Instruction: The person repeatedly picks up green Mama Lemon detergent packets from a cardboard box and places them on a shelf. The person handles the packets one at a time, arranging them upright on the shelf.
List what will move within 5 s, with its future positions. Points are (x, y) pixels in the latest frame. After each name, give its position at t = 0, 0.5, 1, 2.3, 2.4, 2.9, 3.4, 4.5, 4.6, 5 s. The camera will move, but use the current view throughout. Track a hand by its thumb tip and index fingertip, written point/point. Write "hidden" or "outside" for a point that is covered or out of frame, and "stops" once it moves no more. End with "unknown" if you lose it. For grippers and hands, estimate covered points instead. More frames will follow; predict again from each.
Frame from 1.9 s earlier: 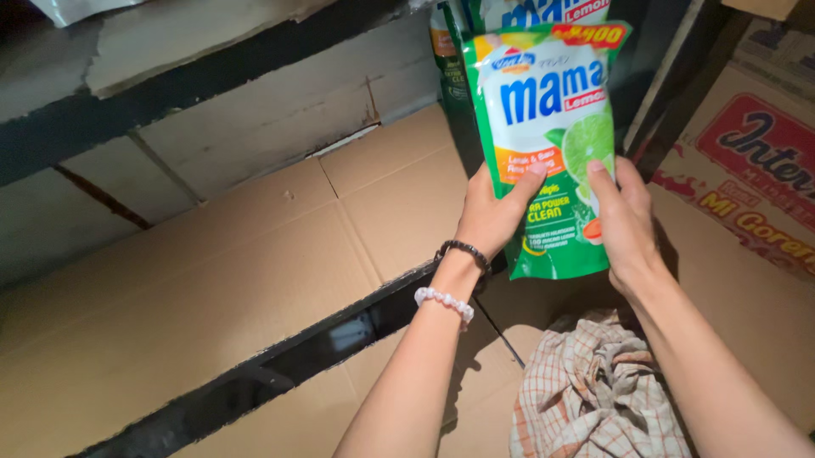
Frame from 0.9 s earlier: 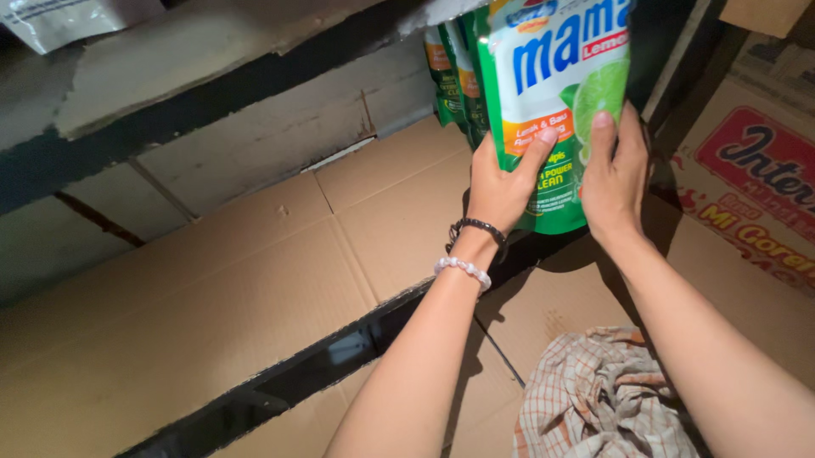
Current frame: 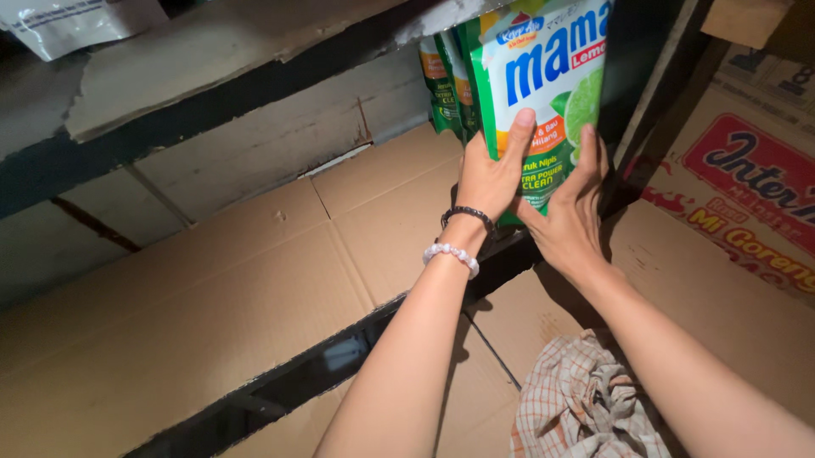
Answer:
green Mama Lemon detergent packet: (545, 102) (550, 92) (566, 85) (582, 87) (583, 87) (593, 86) stops
left hand: (528, 116)/(527, 116) (536, 101)/(534, 106) (548, 91)/(545, 90) (561, 136)/(534, 100) (562, 151)/(527, 111) (561, 158)/(530, 125) (558, 164)/(528, 135) (561, 174)/(501, 141) (565, 175)/(502, 142) (567, 198)/(508, 162)
right hand: (511, 197)/(592, 131) (515, 184)/(596, 120) (520, 177)/(605, 112) (516, 177)/(611, 120) (519, 183)/(614, 121) (527, 194)/(617, 143) (519, 210)/(607, 151) (503, 230)/(579, 171) (500, 236)/(567, 174) (498, 254)/(569, 191)

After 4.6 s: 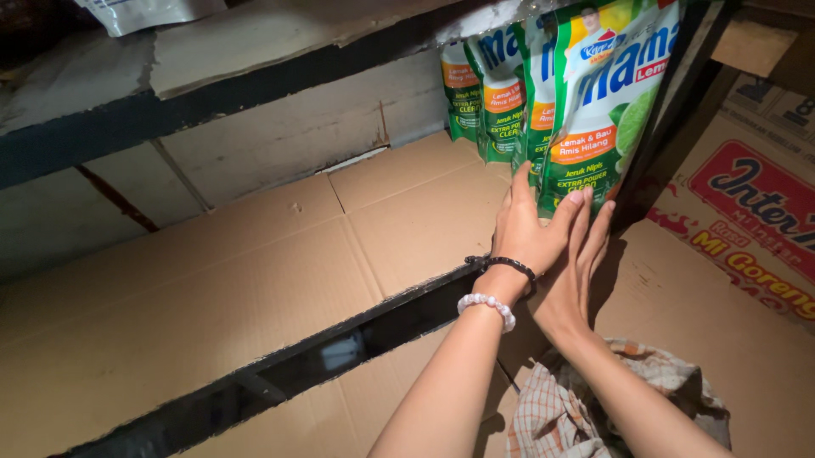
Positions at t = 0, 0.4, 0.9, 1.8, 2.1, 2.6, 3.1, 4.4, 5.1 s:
left hand: (580, 195)/(521, 161) (581, 216)/(526, 179) (594, 252)/(544, 203) (562, 342)/(520, 282) (533, 394)/(495, 341) (500, 421)/(469, 377) (501, 420)/(474, 379) (470, 455)/(423, 411) outside
right hand: (512, 249)/(581, 195) (510, 265)/(582, 210) (509, 305)/(546, 250) (492, 374)/(521, 307) (479, 422)/(480, 381) outside/(427, 404) outside/(429, 413) outside/(438, 421) outside

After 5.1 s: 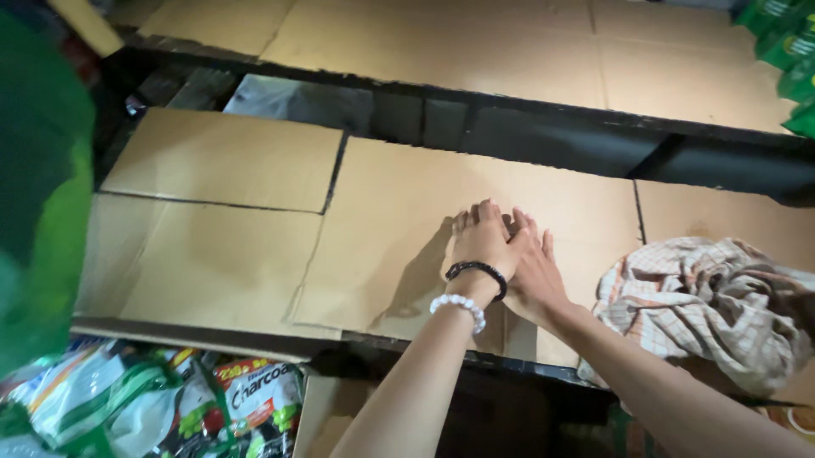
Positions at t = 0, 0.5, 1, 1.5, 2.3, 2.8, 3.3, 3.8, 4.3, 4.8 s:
left hand: (524, 232)/(491, 210) (408, 271)/(374, 252) (339, 305)/(312, 296) (300, 337)/(283, 343) (233, 435)/(207, 428) outside outside outside outside outside
right hand: (484, 277)/(499, 214) (393, 333)/(381, 267) (344, 365)/(313, 313) (308, 394)/(278, 346) outside/(207, 452) outside outside outside outside outside

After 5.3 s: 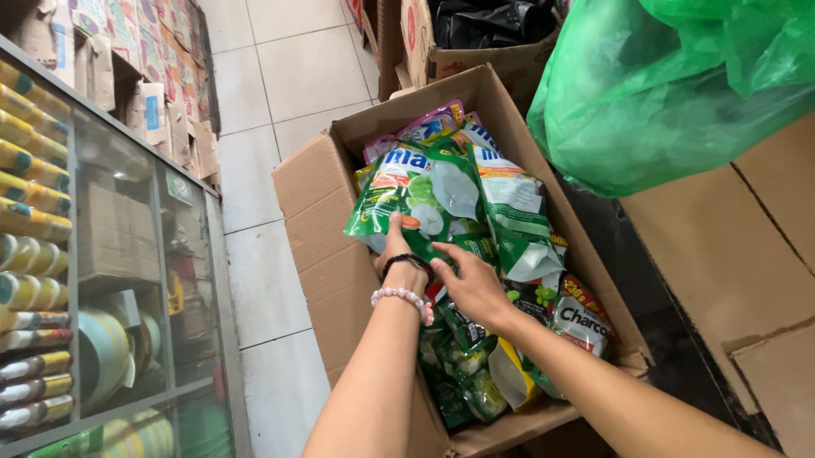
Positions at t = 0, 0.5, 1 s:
green Mama Lemon detergent packet: (410, 195) (418, 199) (419, 217)
left hand: (395, 212)/(403, 228) (417, 224)/(418, 231) (432, 241)/(425, 243)
right hand: (436, 263)/(437, 244) (454, 237)/(461, 234) (476, 213)/(449, 241)

